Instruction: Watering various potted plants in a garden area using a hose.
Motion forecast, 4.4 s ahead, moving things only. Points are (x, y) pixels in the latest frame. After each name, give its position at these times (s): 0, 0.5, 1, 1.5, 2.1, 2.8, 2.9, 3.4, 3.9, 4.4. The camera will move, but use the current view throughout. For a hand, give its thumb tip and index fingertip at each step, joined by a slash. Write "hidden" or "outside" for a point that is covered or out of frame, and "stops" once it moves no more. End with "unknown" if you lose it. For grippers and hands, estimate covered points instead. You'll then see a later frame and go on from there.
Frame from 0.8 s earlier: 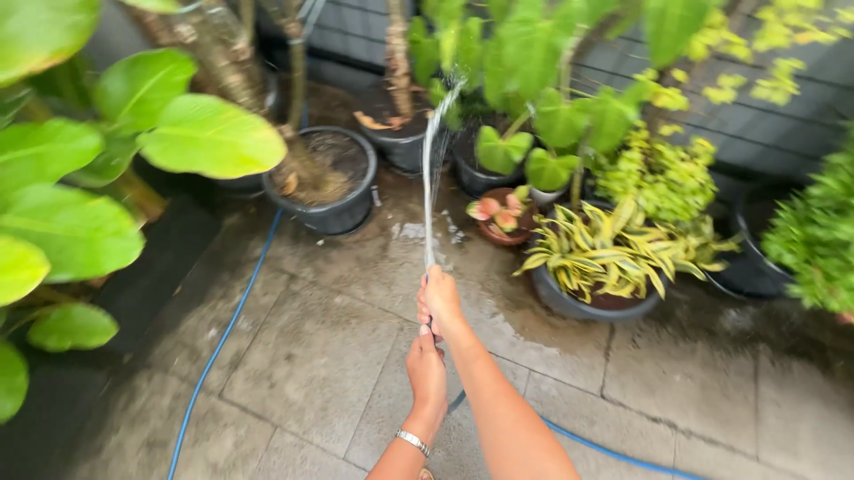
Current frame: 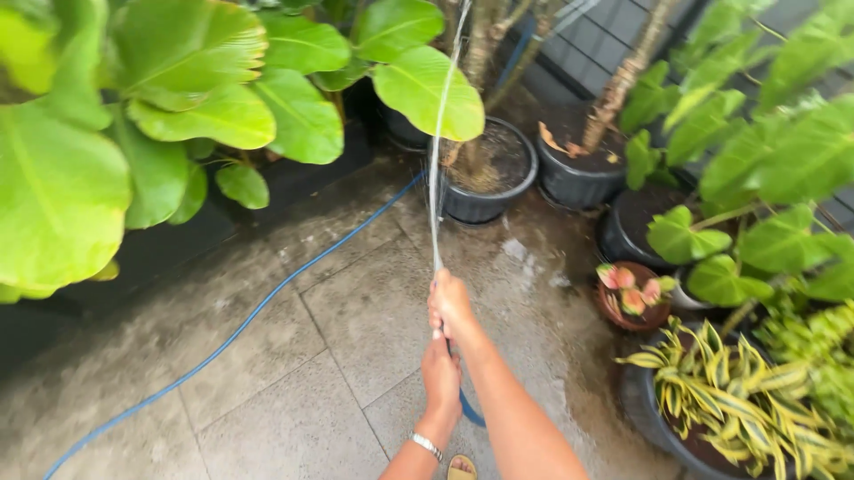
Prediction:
blue garden hose: (448, 344) (347, 411) outside outside outside outside outside outside outside outside
left hand: (435, 333)/(451, 351) (327, 410)/(356, 409) outside outside outside outside outside outside outside outside
right hand: (439, 277)/(434, 292) (293, 366)/(294, 376) outside outside (289, 428)/(279, 448) outside outside outside outside outside

